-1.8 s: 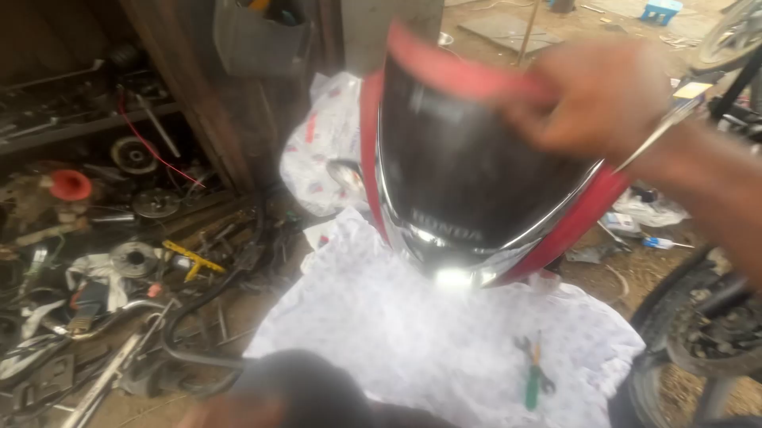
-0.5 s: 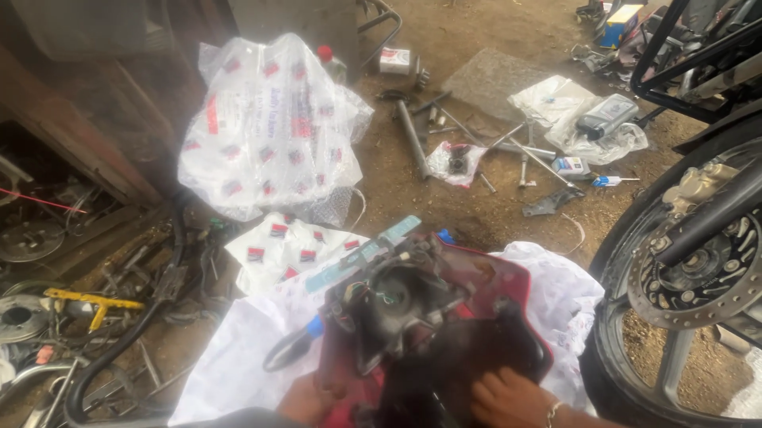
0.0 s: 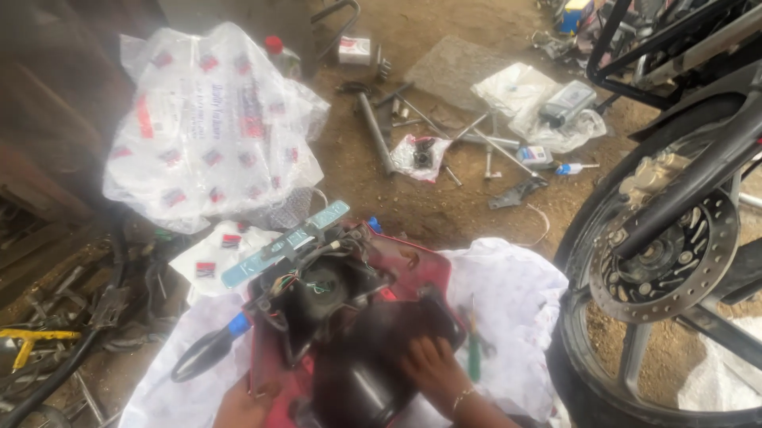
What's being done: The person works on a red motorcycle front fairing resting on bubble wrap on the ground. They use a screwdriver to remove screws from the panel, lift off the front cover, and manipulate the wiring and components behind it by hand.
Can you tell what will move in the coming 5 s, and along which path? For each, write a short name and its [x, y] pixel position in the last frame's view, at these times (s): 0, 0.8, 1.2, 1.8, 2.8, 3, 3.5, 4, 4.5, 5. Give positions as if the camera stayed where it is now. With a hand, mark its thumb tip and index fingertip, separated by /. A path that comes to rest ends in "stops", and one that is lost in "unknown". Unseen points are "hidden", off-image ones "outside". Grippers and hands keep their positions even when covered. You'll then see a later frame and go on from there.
red motorcycle front fairing: [348, 323] [342, 327] [352, 330] [355, 311] [346, 318] [337, 326] [325, 332] [341, 322] [330, 329] [295, 333]
green-handled screwdriver: [473, 342] [465, 332] [494, 280] [425, 297] [513, 283] [523, 286] [502, 316] [486, 321] [443, 330] [519, 246]
left hand: [274, 386]/[273, 373] [254, 398]/[226, 367] [266, 321]/[267, 312] [236, 342]/[232, 332] [273, 343]/[279, 323] [260, 285]/[269, 282] [272, 257]/[248, 246] [301, 219]/[283, 248] [379, 242]/[347, 252] [396, 336]/[372, 311]
right hand: [422, 377]/[410, 360] [465, 348]/[470, 340] [490, 285]/[503, 290] [462, 315]/[455, 309] [534, 253]/[530, 251] [527, 261]/[534, 254] [500, 289]/[505, 279] [470, 294]/[472, 299] [444, 360]/[430, 341] [623, 226]/[555, 229]

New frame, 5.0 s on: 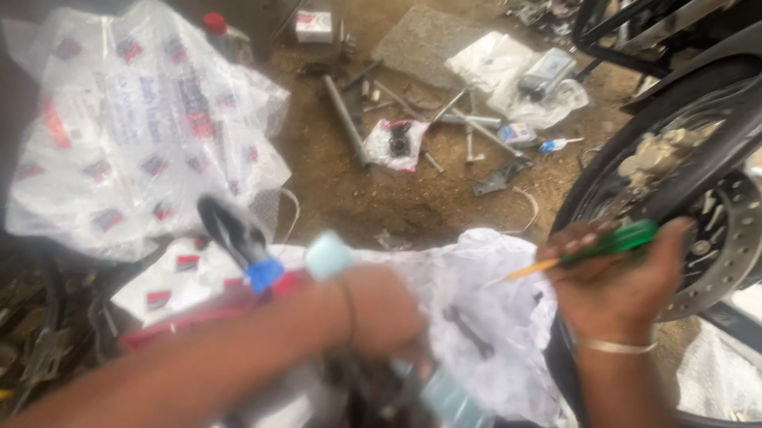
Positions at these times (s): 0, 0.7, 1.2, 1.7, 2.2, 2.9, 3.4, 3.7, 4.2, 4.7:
red motorcycle front fairing: [298, 357] [315, 342] [314, 329] [314, 322] [316, 319] [301, 332] [281, 331] [275, 332] [271, 331] [270, 337]
green-handled screwdriver: [571, 257] [485, 337] [496, 374] [493, 373] [494, 370] [467, 370] [464, 343] [457, 340] [449, 335] [440, 348]
left hand: [423, 369]/[390, 335] [394, 396]/[390, 378] [370, 382]/[368, 366] [366, 373]/[369, 354] [366, 365]/[369, 346] [393, 404]/[378, 351] [391, 377]/[382, 351] [400, 359]/[379, 340] [392, 359]/[374, 342] [394, 369]/[376, 354]
right hand: [697, 227]/[614, 234] [560, 288]/[511, 320] [579, 326]/[513, 363] [568, 363]/[526, 390] [551, 358]/[519, 380] [529, 366]/[509, 354] [551, 308]/[524, 310] [546, 298]/[518, 311] [516, 288]/[494, 294] [502, 296]/[491, 298]

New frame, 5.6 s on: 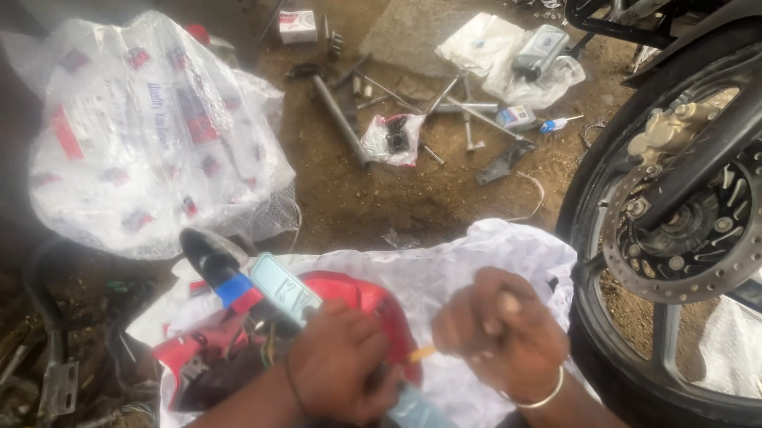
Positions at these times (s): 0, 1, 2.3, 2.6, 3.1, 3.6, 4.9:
red motorcycle front fairing: [292, 345] [284, 343] [281, 342] [280, 348] [349, 336] [456, 346] [477, 336]
green-handled screwdriver: [452, 341] [451, 338] [458, 327] [452, 322] [556, 322] [650, 372] [716, 387]
left hand: [395, 372]/[371, 361] [400, 368]/[369, 363] [408, 366]/[387, 354] [407, 366]/[392, 349] [481, 383]/[464, 362] outside/[491, 379] outside/[562, 374]
right hand: [508, 294]/[499, 325] [530, 292]/[487, 292] [524, 266]/[493, 281] [522, 270]/[473, 311] [680, 264]/[608, 266] outside/[725, 339] outside

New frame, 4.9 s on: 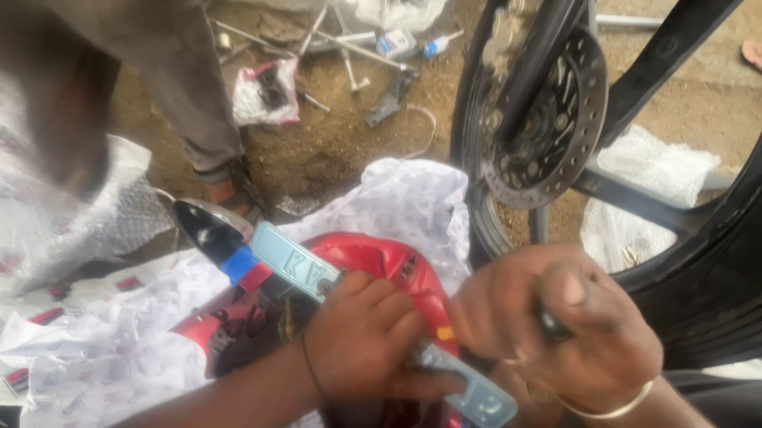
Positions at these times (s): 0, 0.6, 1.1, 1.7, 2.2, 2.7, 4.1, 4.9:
red motorcycle front fairing: [327, 319] [318, 320] [300, 328] [268, 362] [257, 367] [247, 367] [234, 370] [232, 377]
green-handled screwdriver: [500, 328] [481, 326] [467, 318] [360, 407] [308, 371] [303, 321] [309, 296] [360, 376]
left hand: [455, 381]/[414, 330] [447, 383]/[406, 326] [435, 386]/[373, 336] outside/[323, 397] [376, 381]/[306, 354] [365, 361]/[298, 338] [343, 369]/[283, 341] outside/[291, 394]
right hand: [578, 249]/[548, 332] [554, 232]/[518, 290] [569, 216]/[509, 254] [366, 376]/[358, 372] [357, 289]/[322, 316] [361, 249]/[339, 344] [299, 272]/[368, 268] outside/[447, 381]

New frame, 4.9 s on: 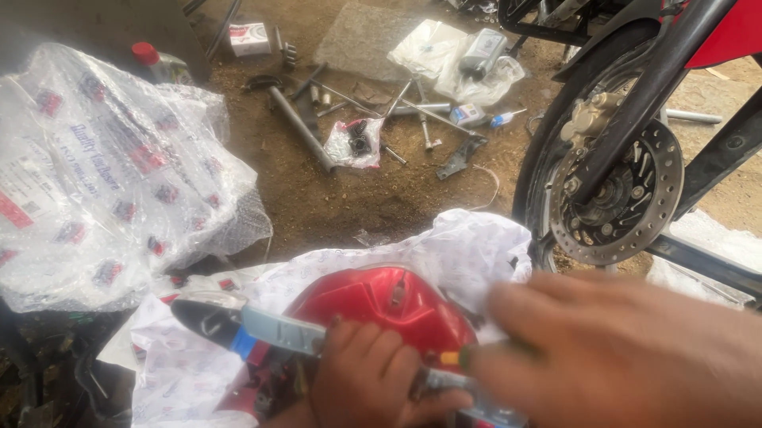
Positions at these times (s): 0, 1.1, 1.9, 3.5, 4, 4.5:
red motorcycle front fairing: [363, 345] [363, 350] [363, 345] hidden hidden [309, 352]
green-handled screwdriver: [472, 360] [475, 360] [530, 244] [378, 303] [360, 290] [340, 301]
left hand: [465, 408]/[406, 370] [468, 416]/[411, 371] [448, 399]/[389, 381] unknown
right hand: [535, 420]/[549, 377] outside/[512, 412] [566, 252]/[554, 234] [428, 268]/[400, 313] [416, 251]/[374, 298] [359, 238]/[342, 265]

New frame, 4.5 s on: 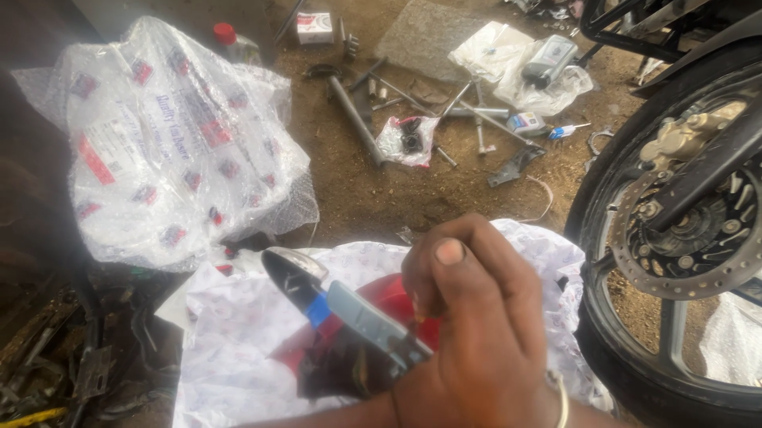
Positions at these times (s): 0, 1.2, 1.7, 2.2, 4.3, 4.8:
red motorcycle front fairing: [375, 342] hidden [389, 344] hidden [403, 363] [377, 301]
green-handled screwdriver: [426, 300] [430, 296] [442, 280] [449, 289] [489, 329] [498, 286]
right hand: [454, 238]/[430, 263] [442, 231]/[415, 246] [388, 271]/[403, 298] [433, 274]/[436, 290] [475, 270]/[449, 255] [523, 235]/[488, 238]

